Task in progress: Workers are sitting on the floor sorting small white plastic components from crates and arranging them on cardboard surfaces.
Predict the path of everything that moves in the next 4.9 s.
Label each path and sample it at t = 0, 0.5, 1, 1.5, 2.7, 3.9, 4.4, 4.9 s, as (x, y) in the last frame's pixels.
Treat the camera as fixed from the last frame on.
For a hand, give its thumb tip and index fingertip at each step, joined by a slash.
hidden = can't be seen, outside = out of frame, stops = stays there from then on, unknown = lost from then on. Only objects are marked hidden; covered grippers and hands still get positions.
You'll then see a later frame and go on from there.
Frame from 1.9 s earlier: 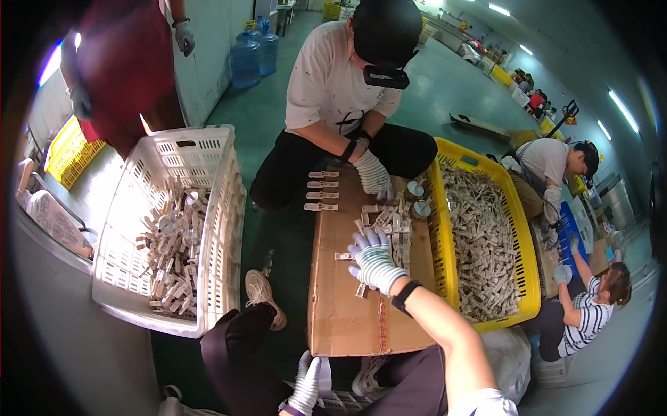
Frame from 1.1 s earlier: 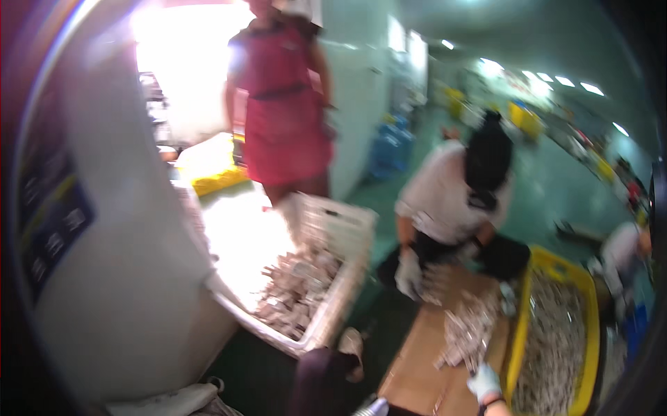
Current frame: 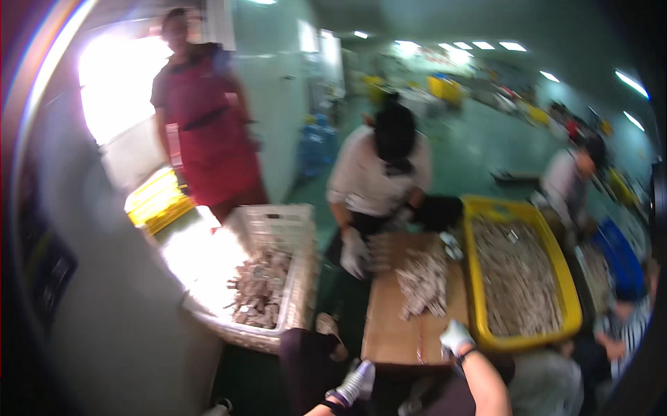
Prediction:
roll of white tape: (363, 380) (360, 382) (360, 381) (351, 383) (354, 381) (359, 386) (365, 380) (347, 379)
left hand: (364, 363)/(366, 365) (353, 363)/(358, 362) (346, 359)/(356, 363) (336, 358)/(347, 362) (338, 357)/(349, 360) (355, 379)/(354, 377) (365, 373)/(355, 365) (351, 368)/(348, 375)
right hand: (440, 336)/(444, 330) (487, 317)/(493, 305) (450, 402)/(448, 398) (476, 386)/(478, 387) outside (456, 261)/(464, 254) (491, 351)/(488, 354) (434, 345)/(431, 342)

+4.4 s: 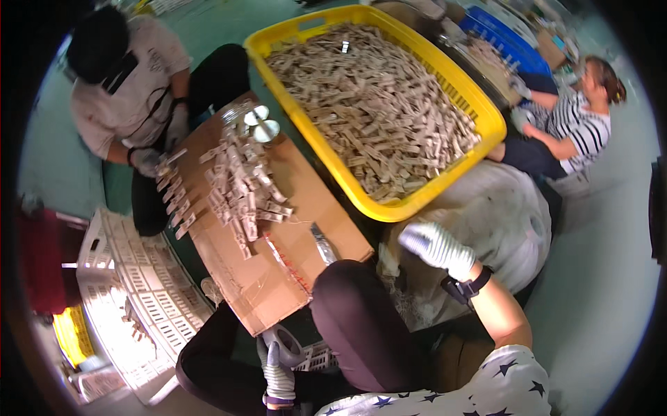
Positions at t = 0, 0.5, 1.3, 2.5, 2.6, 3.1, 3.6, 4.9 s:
roll of white tape: (283, 346) (268, 356) hidden (289, 342) (283, 345) (289, 341) (291, 345) (292, 350)
round metal disc with stem: hidden hidden hidden hidden hidden (313, 194) (280, 165) (278, 154)
left hand: (274, 348)/(264, 332) (261, 344)/(267, 350) (278, 336)/(276, 329) (281, 341)/(278, 329) (287, 338)/(273, 325) (294, 333)/(276, 319) (285, 333)/(275, 321) (288, 337)/(283, 321)
right hand: (406, 237)/(404, 239) (330, 233)/(324, 231) (164, 212)/(158, 213) (393, 267)/(386, 266) (417, 275)/(411, 273) (316, 178)/(312, 170) (298, 184)/(284, 175) (284, 346)/(284, 348)

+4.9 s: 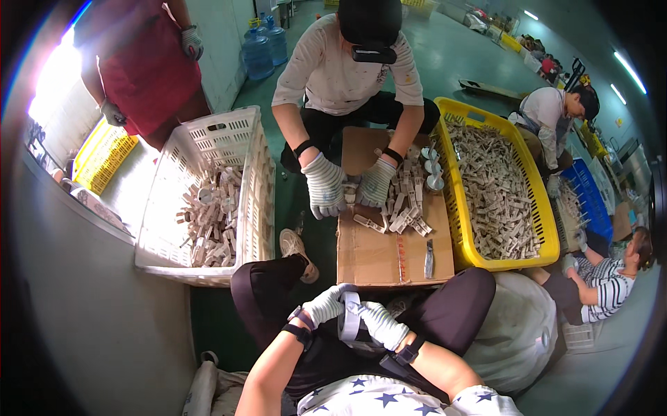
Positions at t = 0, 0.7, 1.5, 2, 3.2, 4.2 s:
roll of white tape: (349, 316) (350, 314) (346, 315) (347, 311) (356, 315) (349, 337)
metal utility knife: (428, 259) (428, 259) (428, 250) (414, 261) (348, 283) (364, 290)
left hand: (350, 306)/(357, 291) (352, 305)/(358, 292) (347, 303)/(352, 290) (351, 298)/(351, 288) (354, 305)/(357, 289) (342, 328)/(352, 310)
right hand: (352, 307)/(347, 310) (377, 249)/(375, 237) (422, 262)/(435, 249) (414, 266)/(415, 262) (359, 284)/(360, 280) (376, 296)/(373, 291)

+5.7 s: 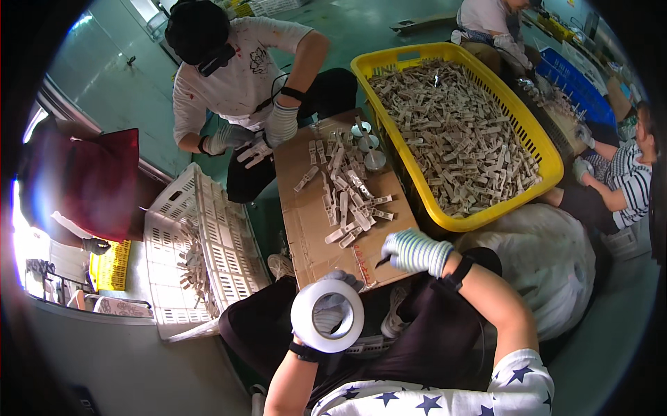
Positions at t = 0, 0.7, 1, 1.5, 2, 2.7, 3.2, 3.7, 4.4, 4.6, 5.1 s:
roll of white tape: (327, 316) (306, 339) (280, 339) (286, 304) (301, 258) (305, 298) (306, 300) (330, 331) (335, 327) (331, 330) (336, 328)
metal utility knife: (384, 260) (403, 218) stops
left hand: (333, 285)/(340, 278) (314, 322)/(314, 303) (289, 318)/(290, 305) (289, 288)/(278, 261) (267, 202)/(271, 191) (277, 171)/(254, 161) (278, 184)/(261, 178) (314, 277)/(315, 274) (317, 271)/(325, 274) (313, 274)/(321, 277) (319, 294)/(324, 277)
right hand: (393, 258)/(388, 256) (344, 314)/(330, 297) (356, 308)/(350, 308) (324, 310)/(313, 261) (299, 299)/(293, 281) (314, 344)/(296, 319) (301, 324)/(298, 305) (324, 331)/(324, 334) (331, 325)/(330, 329) (327, 333)/(326, 334) (330, 326)/(329, 327)

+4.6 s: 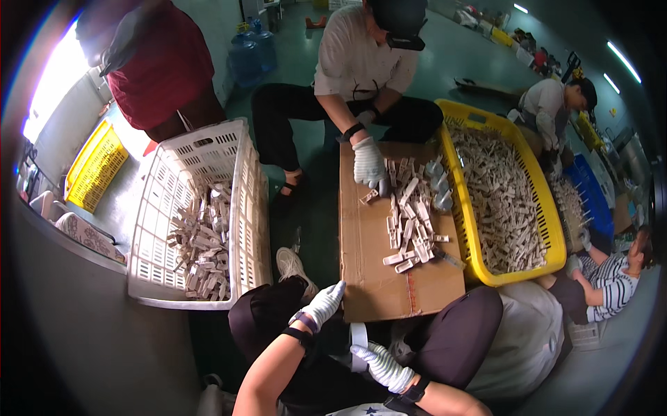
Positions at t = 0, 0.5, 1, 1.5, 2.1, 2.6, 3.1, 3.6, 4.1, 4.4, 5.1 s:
left hand: (345, 284)/(346, 288) (339, 305)/(348, 290) (335, 307)/(341, 295) (343, 258)/(342, 238) (624, 189)/(603, 131) unknown
right hand: (356, 348)/(350, 349) (354, 342)/(345, 342) (352, 339)/(344, 339) (339, 343)/(339, 351) (342, 337)/(344, 329) (339, 331)/(342, 324) (347, 336)/(349, 332) (348, 329)/(341, 332) (350, 332)/(342, 335) stops

